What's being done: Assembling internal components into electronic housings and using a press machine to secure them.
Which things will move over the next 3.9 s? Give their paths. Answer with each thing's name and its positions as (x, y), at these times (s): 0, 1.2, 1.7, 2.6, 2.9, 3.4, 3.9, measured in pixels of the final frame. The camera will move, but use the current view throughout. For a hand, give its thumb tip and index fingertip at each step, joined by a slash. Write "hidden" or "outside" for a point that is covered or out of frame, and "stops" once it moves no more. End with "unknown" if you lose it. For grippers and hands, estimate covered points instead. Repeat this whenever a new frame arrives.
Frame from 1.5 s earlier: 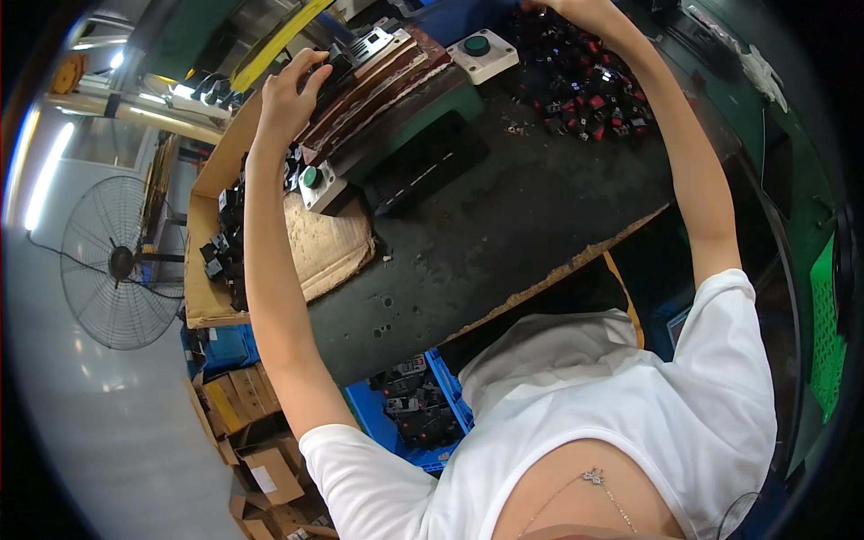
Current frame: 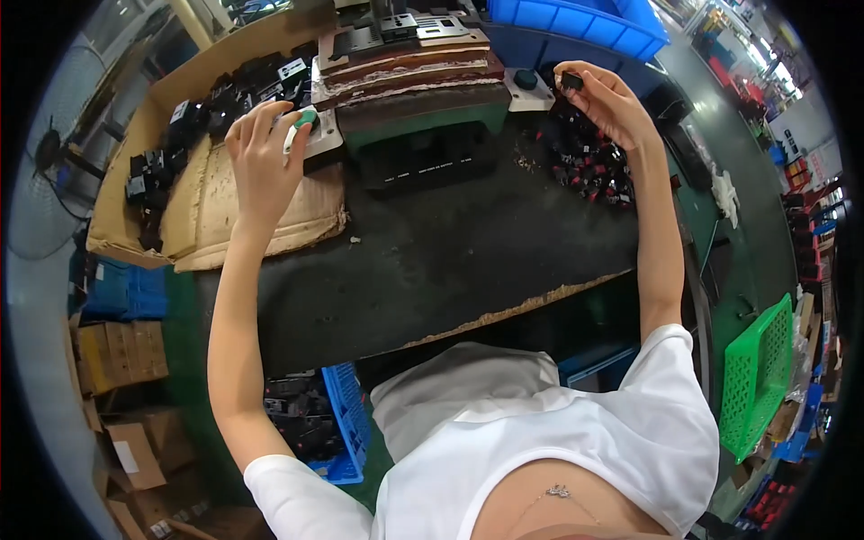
red rocker switch: (571, 82) (455, 17) stops
left hand: (303, 123)/(297, 115) (307, 122)/(301, 131) (319, 130)/(310, 123) (322, 111)/(304, 122) (326, 111)/(306, 122) (328, 113)/(309, 122) (278, 113)/(270, 99)
right hand: (583, 72)/(553, 68) (458, 16)/(449, 9) (468, 11)/(460, 10) (518, 50)/(535, 69) (513, 50)/(531, 68) stops

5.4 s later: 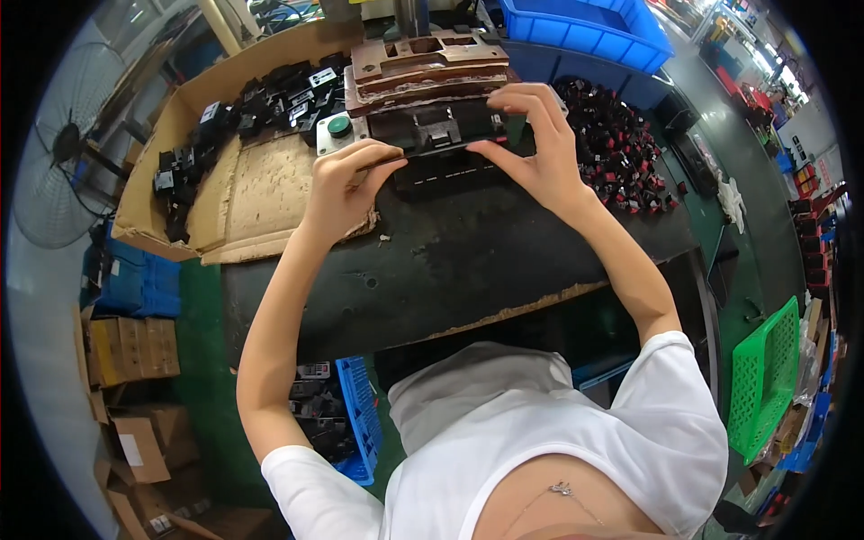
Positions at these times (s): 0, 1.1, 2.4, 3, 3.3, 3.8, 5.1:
black vented faceplate: (436, 138) (436, 149) (442, 154) (433, 133) (421, 165) (397, 175) (229, 332)
black power socket: (436, 130) (441, 135) (446, 147) (436, 138) (427, 158) (403, 166) (220, 337)
red rocker switch: (495, 123) hidden (509, 146) (495, 150) (489, 171) (469, 180) (229, 283)
left hand: (398, 165)/(397, 155) (384, 161)/(383, 145) (402, 166)/(399, 177) (403, 170)/(412, 137) (418, 195)/(409, 175) (370, 198)/(362, 159) (240, 346)/(217, 339)
right hand: (476, 143)/(496, 96) (485, 152)/(505, 142) (490, 124)/(492, 135) (480, 119)/(482, 140) (469, 143)/(468, 158) (480, 142)/(459, 154) (490, 171)/(484, 154)

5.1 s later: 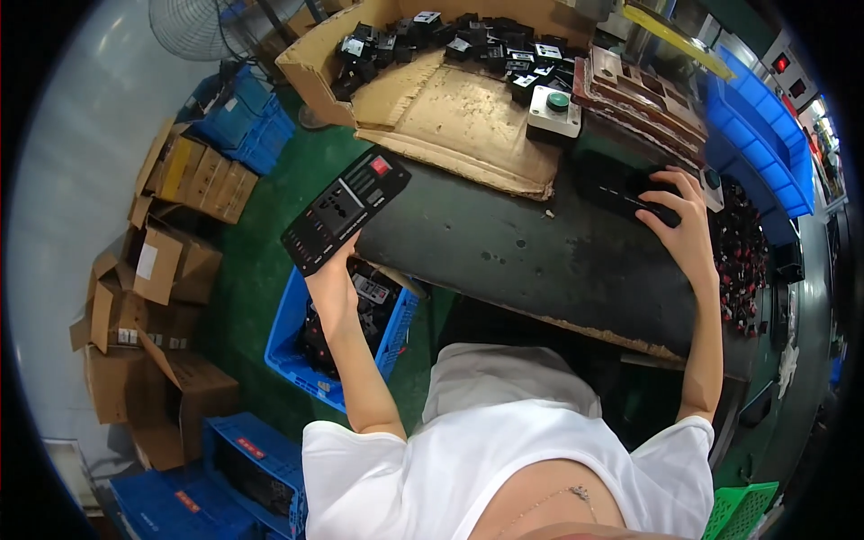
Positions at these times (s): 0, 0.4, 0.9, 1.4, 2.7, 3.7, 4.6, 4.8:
black vented faceplate: (625, 190) (632, 191) (635, 187) (625, 75) (643, 92) stops
black power socket: hidden hidden hidden (359, 45) (596, 44) (630, 63) (653, 78) (650, 77)
left hand: (350, 227)/(329, 209) (289, 244)/(294, 232) (389, 65)/(378, 38) (380, 62)/(373, 39) (586, 39)/(590, 21) (617, 52)/(620, 44) (622, 82)/(645, 59) (622, 76)/(643, 57)
right hand: (647, 214)/(650, 198) (649, 207)/(652, 193) (675, 186)/(671, 170) (648, 93)/(641, 78) (736, 178)/(733, 172) (750, 215)/(751, 208) (714, 228)/(718, 209) (711, 229)/(715, 209)

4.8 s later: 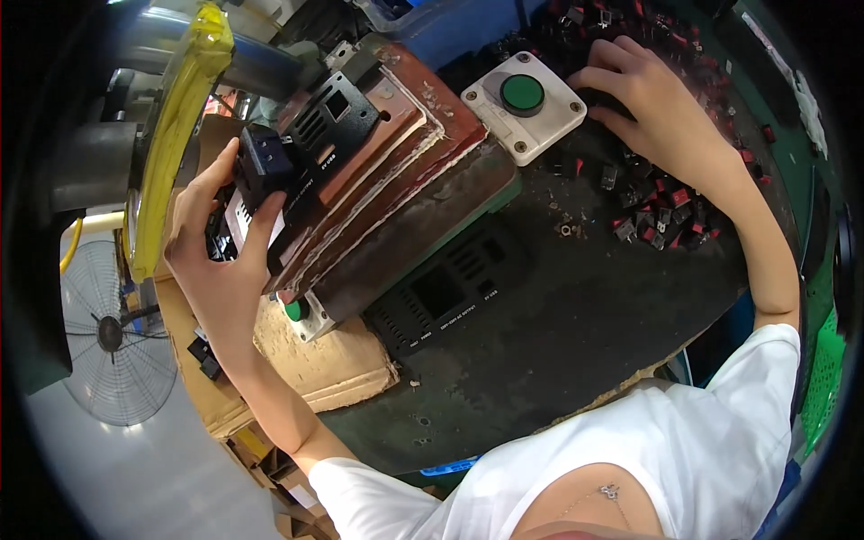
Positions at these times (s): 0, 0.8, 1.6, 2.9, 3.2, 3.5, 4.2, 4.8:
black power socket: (266, 165) (277, 165) (277, 159) (258, 191) stops
red rocker switch: hidden (578, 74) (588, 69) (351, 77) (336, 94) (325, 102) stops
left hand: (269, 195)/(237, 144) (277, 200)/(258, 160) (279, 200)/(273, 154) (332, 334)/(292, 308) (345, 332)/(300, 305) (351, 337)/(298, 316) (329, 336)/(297, 313) (318, 341)/(272, 327)
right hand: (603, 108)/(580, 81) (593, 87)/(575, 56) (588, 87)/(578, 48) (394, 89)/(375, 59) (365, 84)/(351, 66) (392, 8)/(372, 10) (551, 75)/(556, 79) (547, 76)/(555, 79)

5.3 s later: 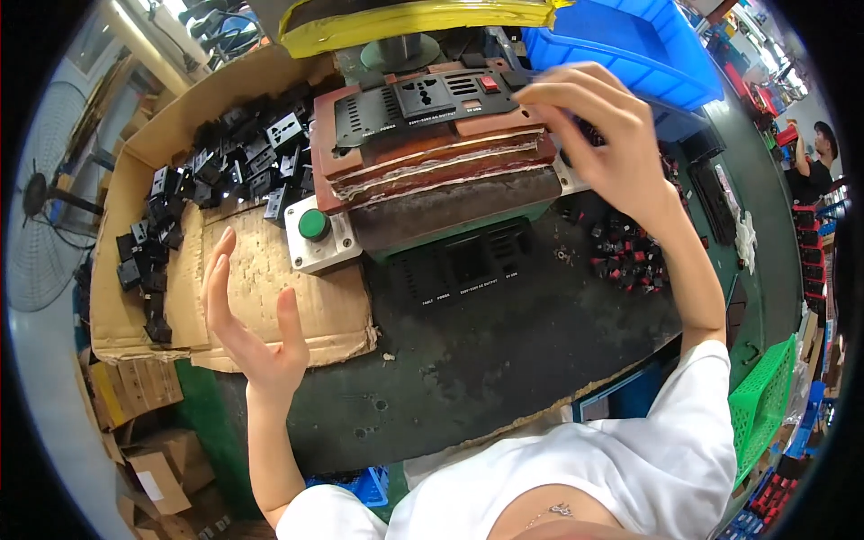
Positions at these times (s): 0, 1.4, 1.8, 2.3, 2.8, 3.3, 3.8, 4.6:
black vented faceplate: (425, 104) (394, 261) (392, 267) (385, 276) (392, 281) (393, 287) (381, 315) (290, 309)
black power socket: (424, 96) (372, 263) (371, 267) (373, 269) (397, 289) (393, 289) (380, 317) (292, 310)
red rocker switch: (487, 85) (453, 240) (456, 246) (458, 250) (477, 271) (472, 271) (457, 296) (372, 266)
left hand: (281, 287)/(221, 254) (337, 313)/(341, 305) (337, 312)/(343, 302) (342, 316)/(334, 311) (241, 319)/(361, 348) (242, 315)/(352, 367) (391, 357)/(373, 298) (294, 349)/(272, 335)
right hand: (546, 109)/(526, 91) (470, 281)/(475, 257) unknown

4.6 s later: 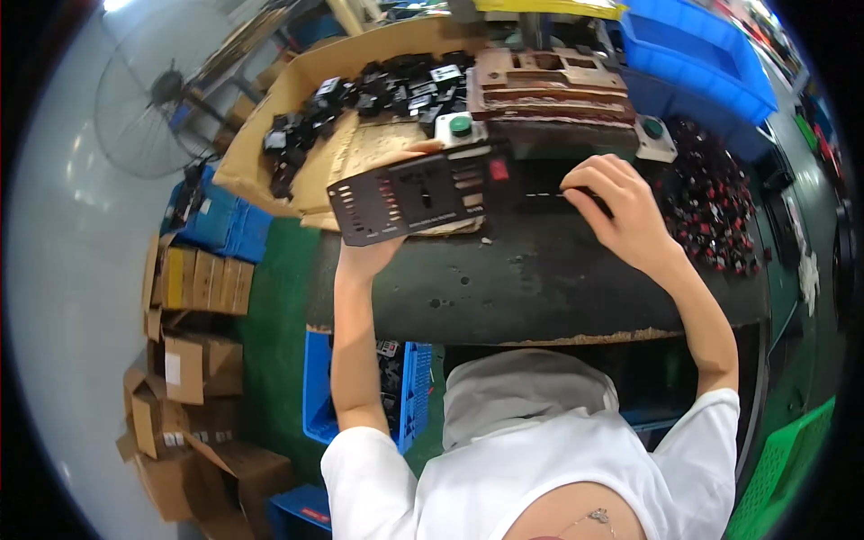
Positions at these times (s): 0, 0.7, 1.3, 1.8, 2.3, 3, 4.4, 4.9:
black vented faceplate: (419, 193) (294, 295) hidden hidden hidden hidden hidden hidden
black power socket: (423, 189) (292, 292) hidden hidden hidden hidden hidden hidden
red rocker switch: (498, 169) (305, 255) hidden hidden hidden hidden hidden hidden
black vented faceplate: (547, 185) (558, 186) (555, 178) (544, 58) (538, 61) (546, 63) stops
black power socket: hidden hidden hidden hidden (278, 133) (361, 55) (529, 51) (533, 54)
left hand: (412, 220)/(403, 195) (302, 299)/(284, 290) (277, 337)/(278, 331) (286, 138)/(262, 133) (287, 136)/(268, 143) (347, 37)/(366, 39) (539, 60)/(541, 39) (536, 57)/(543, 41)
right hand: (573, 198)/(574, 187) (584, 201)/(579, 184) (581, 184)/(578, 171) (560, 59)/(548, 47) (563, 65)/(566, 49) (705, 136)/(706, 131) (683, 132)/(691, 127) (682, 132)/(689, 123)

